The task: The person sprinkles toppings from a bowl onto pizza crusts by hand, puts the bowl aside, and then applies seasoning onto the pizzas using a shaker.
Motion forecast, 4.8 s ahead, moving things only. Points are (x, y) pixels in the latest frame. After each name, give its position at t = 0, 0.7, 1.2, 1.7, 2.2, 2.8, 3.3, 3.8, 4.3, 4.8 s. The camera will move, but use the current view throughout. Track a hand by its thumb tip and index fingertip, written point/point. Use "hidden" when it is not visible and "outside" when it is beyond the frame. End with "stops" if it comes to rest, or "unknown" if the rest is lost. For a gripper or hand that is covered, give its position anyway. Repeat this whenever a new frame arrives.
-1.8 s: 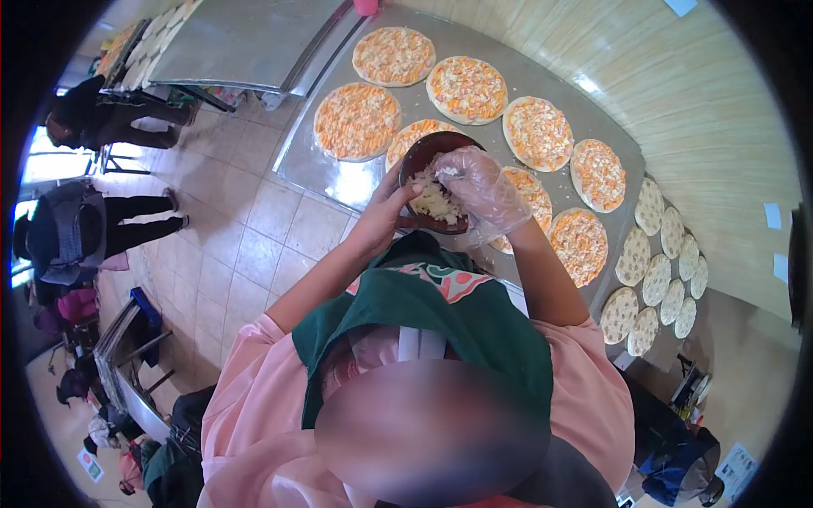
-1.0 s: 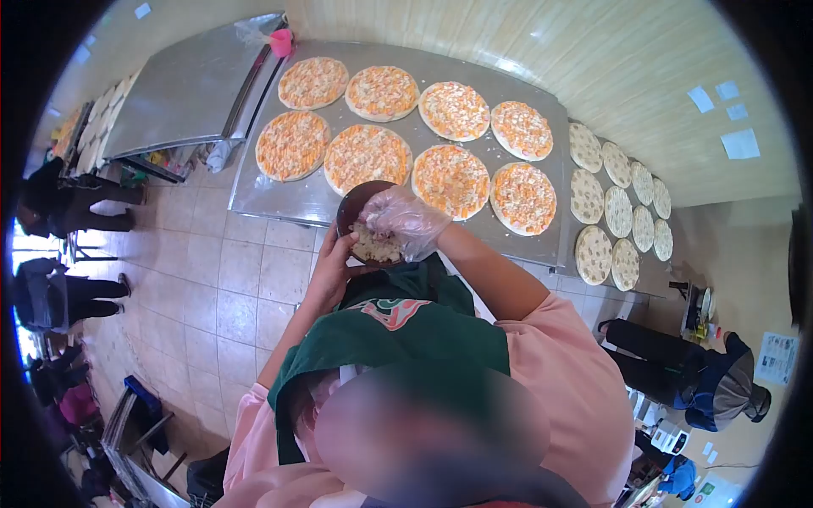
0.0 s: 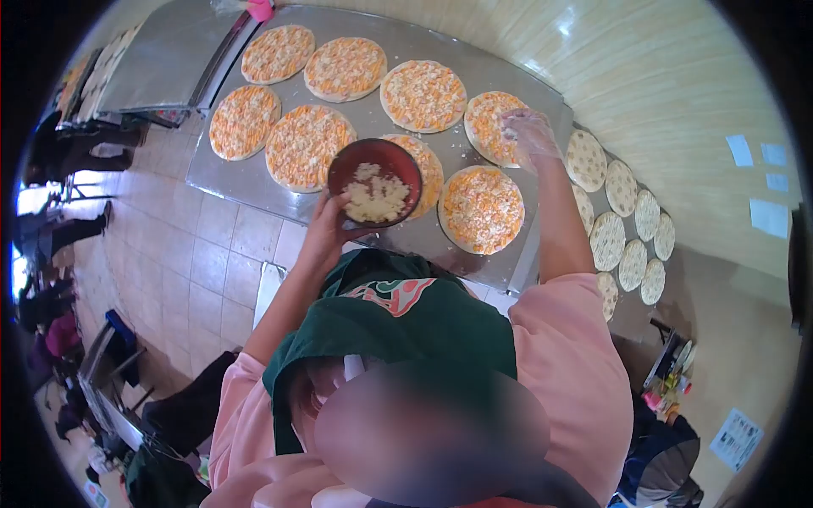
dark red bowl: (375, 183) (300, 216) (307, 216) (306, 221) (316, 216) (313, 231) (313, 227) (313, 216) (292, 231) (290, 252)
left hand: (347, 196)/(351, 186) (276, 238)/(287, 229) (283, 235)/(294, 228) (283, 240)/(294, 232) (291, 235)/(301, 227) (289, 249)/(296, 242) (290, 247)/(298, 240) (284, 233)/(295, 222) (263, 246)/(277, 233) (273, 270)/(265, 231)
right hand: (505, 120)/(502, 113) (502, 97)/(502, 97) (530, 116)/(526, 116) (539, 115)/(541, 110) (539, 137)/(542, 132) (514, 91)/(519, 89) (536, 135)/(530, 133) (489, 186)/(486, 183) (485, 209)/(481, 202) (296, 280)/(300, 261)

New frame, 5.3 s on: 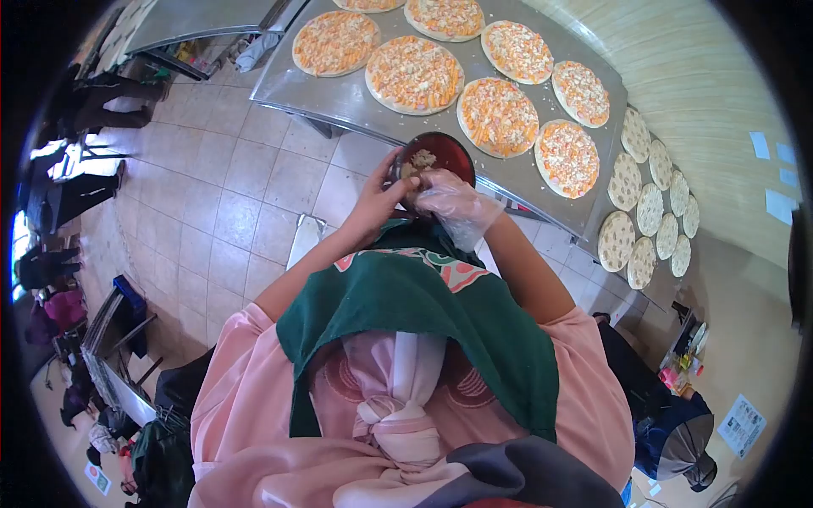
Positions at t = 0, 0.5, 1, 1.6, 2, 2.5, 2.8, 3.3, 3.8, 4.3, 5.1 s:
dark red bowl: (434, 171) (454, 174) (453, 154) (389, 153) (379, 156) (373, 160) (374, 164) (358, 175) (338, 184) (341, 178) (340, 160)
left hand: (416, 179)/(402, 152) (437, 178)/(425, 151) (437, 159)/(423, 134) (368, 164)/(354, 148) (358, 168)/(342, 154) (352, 172)/(338, 157) (351, 176)/(338, 160) (337, 188)/(326, 170) (318, 200)/(307, 185) (319, 193)/(308, 178) (322, 180)/(307, 153)
right hand: (416, 206)/(408, 196) (453, 184)/(449, 167) (492, 122)/(486, 123) (517, 110)/(512, 107) (523, 91)/(517, 89) (538, 118)/(536, 115) (534, 131)/(528, 129) (496, 126)/(495, 126) (484, 95)/(485, 94) (491, 82)/(491, 79) (331, 197)/(329, 189)

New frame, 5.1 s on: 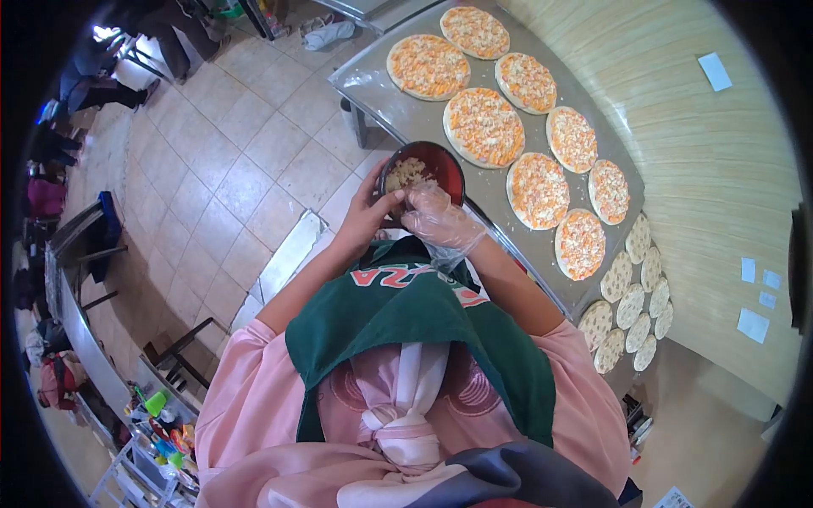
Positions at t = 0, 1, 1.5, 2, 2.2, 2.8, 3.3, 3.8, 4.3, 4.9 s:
dark red bowl: (422, 182) (426, 112) (340, 74) (322, 60) (321, 59) (323, 62) (325, 61) (321, 63) (351, 56) (392, 61)
left hand: (403, 193)/(388, 161) (410, 110)/(395, 102) (320, 74)/(315, 75) (303, 58)/(301, 61) (301, 58)/(300, 60) (302, 60)/(301, 63) (304, 60)/(304, 60) (300, 61)/(301, 62) (326, 53)/(334, 49) (373, 51)/(378, 48)
right hand: (398, 211)/(397, 203) (449, 86)/(443, 84) (428, 55)/(424, 54) (446, 44)/(444, 45) (450, 40)/(449, 41) (471, 76)/(468, 74) (434, 75)/(432, 75) (412, 45)/(410, 44) (342, 45)/(347, 38) (363, 68)/(371, 71)

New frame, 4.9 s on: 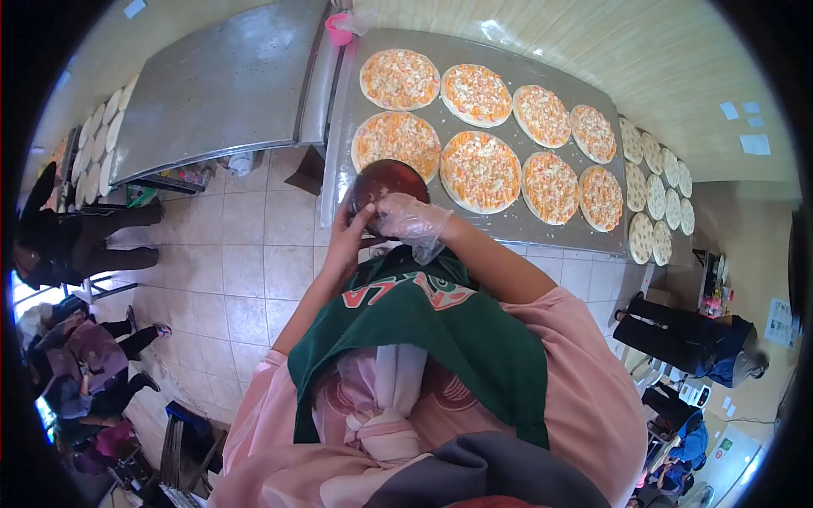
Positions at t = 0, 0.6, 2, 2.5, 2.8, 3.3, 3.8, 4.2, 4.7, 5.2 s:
dark red bowl: (389, 198) (428, 144) (371, 155) (382, 155) (388, 156) (390, 162) (383, 167) (377, 178) (382, 194) (441, 195)
left hand: (370, 207)/(358, 188) (413, 147)/(394, 138) (351, 166)/(341, 163) (361, 163)/(350, 158) (368, 165)/(355, 159) (369, 171)/(359, 167) (372, 173)/(354, 168) (358, 186)/(338, 175) (365, 208)/(348, 186) (418, 202)/(408, 175)
right hand: (373, 226)/(375, 218) (425, 120)/(417, 121) (411, 80)/(409, 79) (495, 81)/(491, 80) (500, 78)/(497, 78) (477, 66)/(477, 69) (506, 99)/(508, 90) (505, 99)/(502, 93) (392, 195)/(391, 194) (418, 222)/(418, 216)

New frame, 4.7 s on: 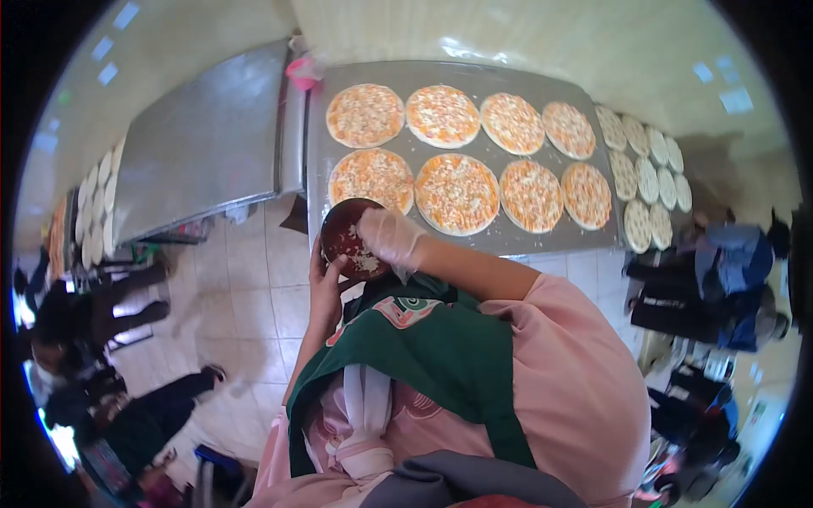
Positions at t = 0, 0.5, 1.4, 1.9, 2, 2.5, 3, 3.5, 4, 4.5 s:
dark red bowl: (358, 239) (414, 231) (486, 204) (455, 216) (454, 217) (457, 221) (462, 222) (467, 223) (476, 209) (494, 203)
left hand: (342, 256)/(325, 235) (391, 243)/(380, 216) (476, 215)/(460, 205) (450, 231)/(433, 226) (450, 232)/(431, 228) (452, 236)/(433, 231) (457, 238)/(439, 231) (464, 236)/(442, 230) (471, 221)/(453, 215) (490, 211)/(469, 206)
right hand: (368, 238)/(368, 236) (394, 262)/(395, 255) (542, 145)/(535, 140) (537, 109)/(535, 109) (535, 102)/(531, 104) (506, 103)/(504, 103) (519, 126)/(516, 123) (568, 131)/(565, 127) (604, 170)/(602, 171) (606, 181)/(604, 183)

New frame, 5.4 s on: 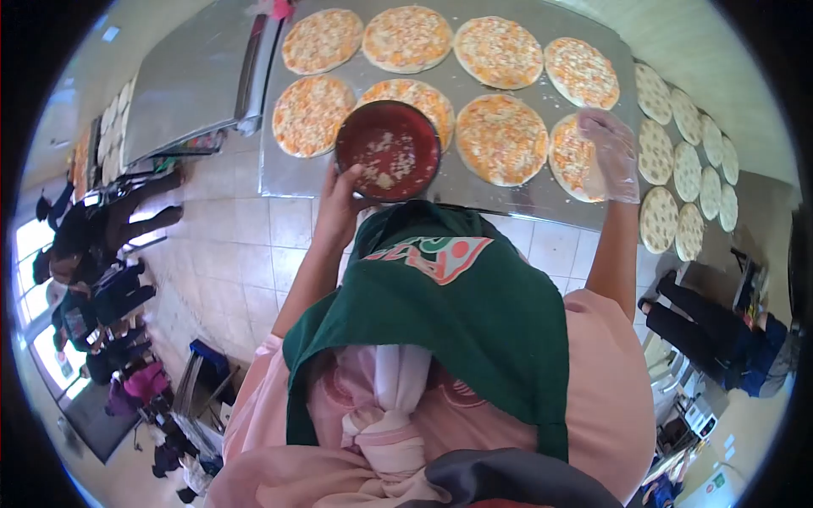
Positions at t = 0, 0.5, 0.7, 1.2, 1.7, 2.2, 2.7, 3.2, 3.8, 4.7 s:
dark red bowl: (387, 151) (376, 175) (370, 182) (368, 196) (379, 187) (358, 174) (317, 188) (290, 205) (280, 224) (287, 202)
left hand: (358, 167)/(355, 149) (355, 195)/(339, 166) (352, 201)/(329, 171) (358, 215)/(329, 189) (359, 200)/(337, 180) (335, 189)/(319, 173) (297, 207)/(285, 196) (271, 225)/(267, 215) (268, 243)/(257, 238) (274, 215)/(261, 204)
right hand: (586, 126)/(580, 117) (379, 208)/(380, 197) (369, 198)/(365, 178) (363, 231)/(364, 229) (426, 166)/(417, 165) (541, 137)/(540, 136) (492, 124)/(490, 121) (442, 121)/(438, 118) (365, 89)/(367, 87) (395, 122)/(392, 120)

